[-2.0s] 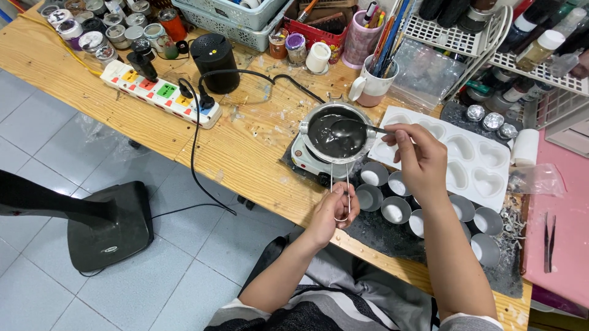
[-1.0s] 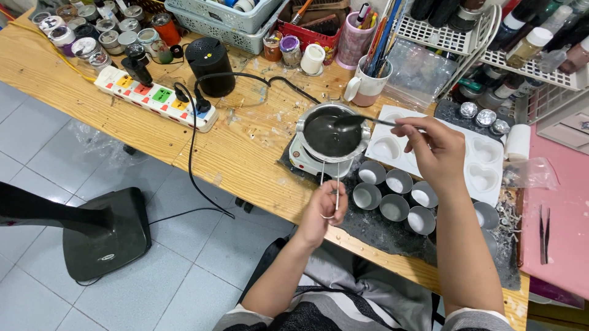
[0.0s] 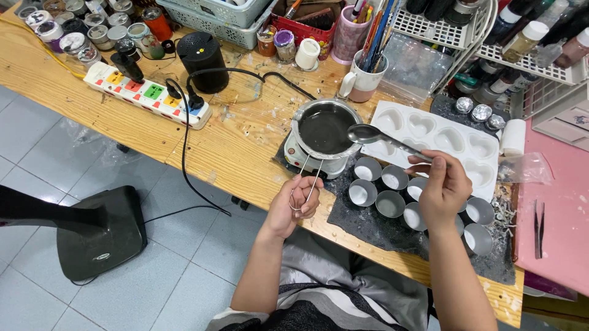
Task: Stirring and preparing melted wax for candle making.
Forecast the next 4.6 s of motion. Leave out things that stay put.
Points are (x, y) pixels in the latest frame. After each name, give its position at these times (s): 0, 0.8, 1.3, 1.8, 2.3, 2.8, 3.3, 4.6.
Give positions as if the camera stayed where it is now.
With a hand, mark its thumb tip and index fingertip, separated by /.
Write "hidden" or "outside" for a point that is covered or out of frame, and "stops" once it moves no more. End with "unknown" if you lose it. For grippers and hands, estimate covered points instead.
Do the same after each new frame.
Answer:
metal spoon: (391, 142) (382, 157) (392, 154) (369, 161) (379, 157) (374, 165) (368, 159) (385, 177)
left hand: (297, 175)/(320, 187) (305, 177)/(330, 188) (316, 182)/(342, 189) (320, 183)/(346, 188) (321, 183)/(348, 189) (323, 183)/(349, 189) (323, 183)/(349, 190) (316, 186)/(345, 194)
right hand: (438, 158)/(425, 152) (413, 178)/(406, 174) (421, 180)/(414, 174) (392, 191)/(388, 185) (403, 186)/(399, 181) (395, 196)/(390, 191) (397, 189)/(391, 181) (439, 177)/(423, 177)

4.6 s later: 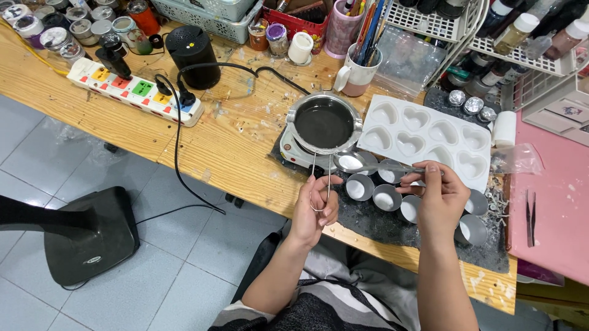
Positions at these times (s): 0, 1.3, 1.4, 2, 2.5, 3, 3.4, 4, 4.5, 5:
metal spoon: (379, 166) (373, 143) (371, 148) (374, 143) (372, 145) (365, 145) (361, 143) (354, 138) (350, 133) (358, 128)
right hand: (432, 164)/(416, 165) (420, 154)/(408, 153) (418, 160)/(406, 159) (421, 160)/(409, 157) (410, 162)/(401, 160) (400, 163)/(391, 161) (391, 156)/(385, 155) (375, 151)/(373, 147) (372, 129)/(366, 130) (366, 139)/(378, 126)

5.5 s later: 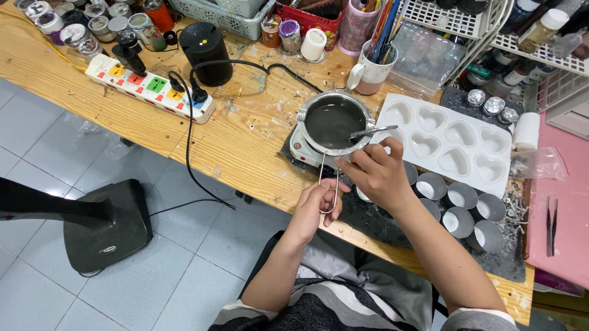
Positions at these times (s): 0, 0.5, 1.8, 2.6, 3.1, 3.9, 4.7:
right hand: (346, 167)/(340, 161) (354, 166)/(343, 162) (357, 167)/(357, 163) (351, 160)/(342, 163) (347, 160)/(347, 162) (354, 157)/(343, 160) (365, 125)/(364, 119)

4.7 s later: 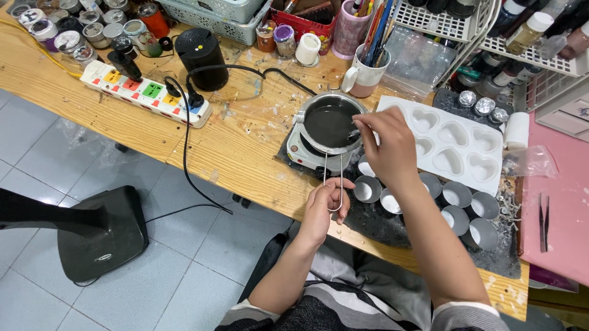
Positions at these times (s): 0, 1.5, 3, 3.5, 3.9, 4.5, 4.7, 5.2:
metal spoon: (357, 131) (352, 100) (333, 103) (336, 94) (332, 109) (341, 117) (345, 120) (334, 99)
left hand: (330, 183)/(351, 189) (270, 162)/(285, 160) (272, 162)/(287, 160) stops
right hand: (358, 124)/(357, 119) (379, 98)/(373, 96) (373, 105)/(363, 104) (372, 97)/(363, 95) (375, 103)/(365, 105) (387, 113)/(377, 114) (394, 113)/(384, 116) (373, 101)/(363, 100)

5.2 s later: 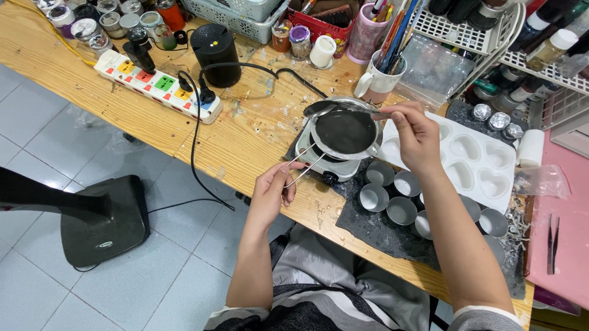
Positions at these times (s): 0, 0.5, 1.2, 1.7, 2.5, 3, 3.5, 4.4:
metal spoon: (351, 108) (353, 125) (371, 132) (383, 126) (397, 121) (375, 162) (388, 165) (400, 158)
right hand: (392, 113)/(381, 111) (400, 121)/(388, 124) (422, 124)/(410, 128) (438, 127)/(424, 127) (455, 133)/(444, 130) (415, 172)/(411, 166) (429, 170)/(422, 167) (442, 160)/(435, 160)

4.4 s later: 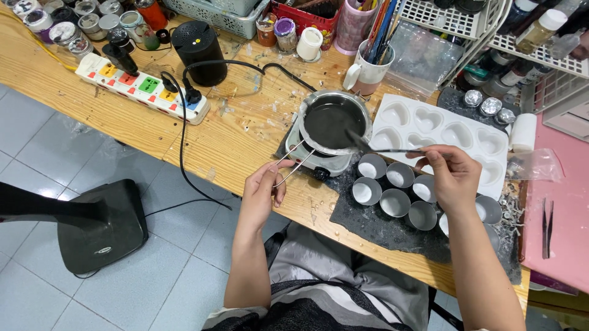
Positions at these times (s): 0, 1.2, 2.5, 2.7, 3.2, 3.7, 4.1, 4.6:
metal spoon: (388, 151) (397, 144) (397, 119) (371, 125) (366, 114) (361, 131) stops
left hand: (274, 166)/(292, 163) (275, 167)/(292, 164) (292, 186)/(312, 181) (302, 193)/(322, 186) (339, 205)/(352, 197) (313, 191)/(320, 193) (321, 187)/(308, 177) (326, 187)/(313, 179)
right hand: (429, 150)/(423, 151) (438, 143)/(430, 143) (437, 125)/(426, 125) (397, 123)/(390, 121) (394, 111)/(384, 113) (380, 133)/(376, 120) (405, 165)/(405, 147) (428, 218)/(425, 206)

